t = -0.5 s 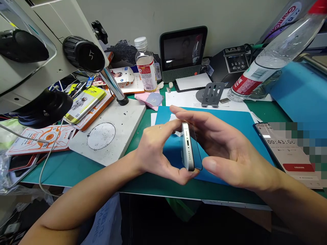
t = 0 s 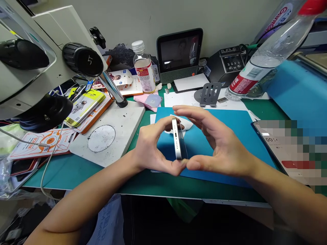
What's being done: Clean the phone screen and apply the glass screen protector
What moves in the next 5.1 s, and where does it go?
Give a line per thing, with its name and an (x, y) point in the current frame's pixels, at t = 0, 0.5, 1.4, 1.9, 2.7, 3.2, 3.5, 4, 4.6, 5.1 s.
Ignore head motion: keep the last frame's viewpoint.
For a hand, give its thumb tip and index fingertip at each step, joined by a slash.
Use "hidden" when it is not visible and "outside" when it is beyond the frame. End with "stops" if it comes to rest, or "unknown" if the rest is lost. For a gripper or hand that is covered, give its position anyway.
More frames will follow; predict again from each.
smartphone with black screen and silver edges: (177, 139) (176, 139) (185, 154) (179, 159) (192, 156) stops
clear glass screen protector: (184, 140) (184, 140) (232, 135) (213, 124) (235, 113) (222, 117) (216, 118) (196, 119) stops
white cleaning wipe: (183, 124) (183, 124) (183, 124) (183, 124) (183, 124) (201, 131) (196, 126) (189, 125) (196, 154) (193, 158)
left hand: (189, 165)/(186, 123) (188, 166)/(186, 120) (214, 176)/(195, 127) (173, 171)/(172, 137) (178, 174)/(178, 143) (186, 133)/(181, 123) (178, 125)/(175, 127) (174, 119)/(169, 127) (170, 166)/(176, 150) (192, 188)/(181, 156)
right hand: (183, 170)/(176, 112) (179, 168)/(175, 121) (262, 188)/(225, 114) (203, 136)/(198, 111) (257, 90)/(255, 82) (253, 96)/(252, 92) (241, 99)/(243, 87) (206, 109)/(210, 96) (204, 113)/(204, 102) (202, 116)/(201, 103)

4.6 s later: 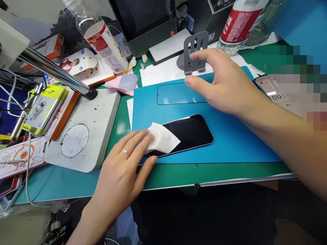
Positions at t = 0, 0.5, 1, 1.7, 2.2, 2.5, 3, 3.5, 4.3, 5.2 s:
white cleaning wipe: (162, 139) (158, 143) (200, 130) (167, 139) (155, 143) (156, 138) (156, 134) (156, 142) (154, 132) (198, 129)
left hand: (152, 155)/(155, 136) (183, 174)/(165, 140) (247, 175)/(206, 133) (193, 176)/(175, 138) (182, 177)/(162, 142) (187, 174)/(163, 136) (199, 175)/(160, 130) (204, 187)/(164, 141) (202, 169)/(162, 128) (237, 168)/(208, 131)
right hand: (185, 78)/(184, 62) (182, 84)/(179, 65) (181, 86)/(178, 69) (202, 62)/(197, 24) (205, 59)/(186, 49) (211, 56)/(184, 50) (189, 75)/(171, 77) (170, 118)/(168, 122) (166, 105)/(173, 115) (175, 93)/(183, 111)

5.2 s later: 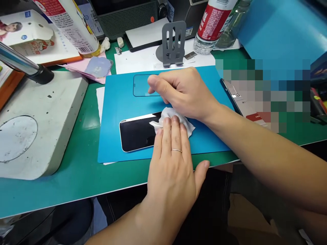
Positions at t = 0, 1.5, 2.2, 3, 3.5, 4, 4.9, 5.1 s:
white cleaning wipe: (173, 121) (171, 130) (130, 134) (128, 125) (162, 114) (167, 112) (137, 127) (127, 134)
left hand: (204, 157)/(181, 123) (196, 166)/(178, 133) (159, 169)/(142, 132) (163, 166)/(134, 124) (204, 156)/(175, 111) (213, 155)/(175, 111) (170, 163)/(147, 124) (159, 178)/(132, 135)
right hand: (144, 77)/(157, 101) (159, 50)/(167, 94) (151, 80)/(151, 85) (146, 101)/(144, 101) (149, 81)/(153, 95) (192, 32)/(163, 90) (181, 35)/(159, 88) (173, 38)/(155, 91)

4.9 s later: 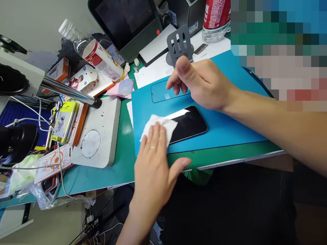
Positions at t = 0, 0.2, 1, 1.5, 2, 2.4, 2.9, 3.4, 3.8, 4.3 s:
white cleaning wipe: (159, 128) (152, 134) (186, 119) (153, 132) (184, 118) (159, 120) (147, 130) (146, 133) stops
left hand: (192, 156)/(167, 125) (185, 170)/(157, 135) (263, 166)/(195, 113) (209, 172)/(163, 130) (260, 159)/(198, 112) (191, 138)/(168, 113) (157, 157)/(154, 131) (148, 164)/(140, 144) (152, 164)/(141, 143) (155, 163)/(141, 136)
right hand: (174, 59)/(170, 95) (168, 64)/(168, 97) (170, 59)/(163, 92) (171, 58)/(163, 91) (169, 60)/(163, 92) (167, 76)/(164, 95) (190, 123)/(174, 124) (264, 169)/(244, 148) (242, 155)/(236, 149) (244, 141)/(231, 131)

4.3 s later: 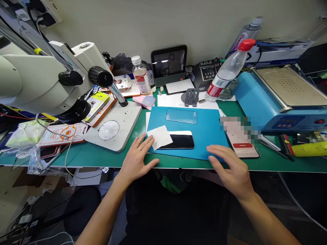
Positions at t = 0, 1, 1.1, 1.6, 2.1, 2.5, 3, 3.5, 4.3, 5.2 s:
clear glass screen protector: (181, 116) (179, 117) (178, 115) (180, 120) (177, 119) (177, 118) (176, 116) (170, 119) (178, 131) (179, 138)
white cleaning wipe: (160, 137) (158, 107) (158, 112) (162, 118) (160, 117) stops
left hand: (157, 158)/(156, 138) (158, 106)/(159, 106) (158, 111)/(159, 110) (166, 122)/(168, 117) (173, 126)/(168, 107) (174, 123)/(169, 107) (173, 125)/(166, 99) (177, 130)/(175, 106) (176, 144)/(177, 123) (175, 149)/(179, 131)
right hand: (209, 157)/(205, 150) (176, 120)/(173, 107) (177, 120)/(174, 107) (178, 122)/(175, 110) (176, 123)/(171, 114) (175, 124)/(170, 114) (176, 128)/(172, 106) (175, 136)/(173, 106) (197, 100)/(188, 92) (181, 142)/(176, 126)

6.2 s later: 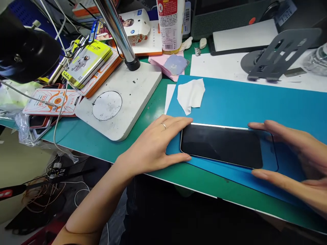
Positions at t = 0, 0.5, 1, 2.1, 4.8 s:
clear glass screen protector: (229, 147) (223, 143) (223, 144) (224, 146) (222, 146)
left hand: (192, 156)/(196, 121) (191, 152)/(196, 119) (189, 153)/(196, 122) (188, 151)/(199, 122) (182, 111)/(187, 105)

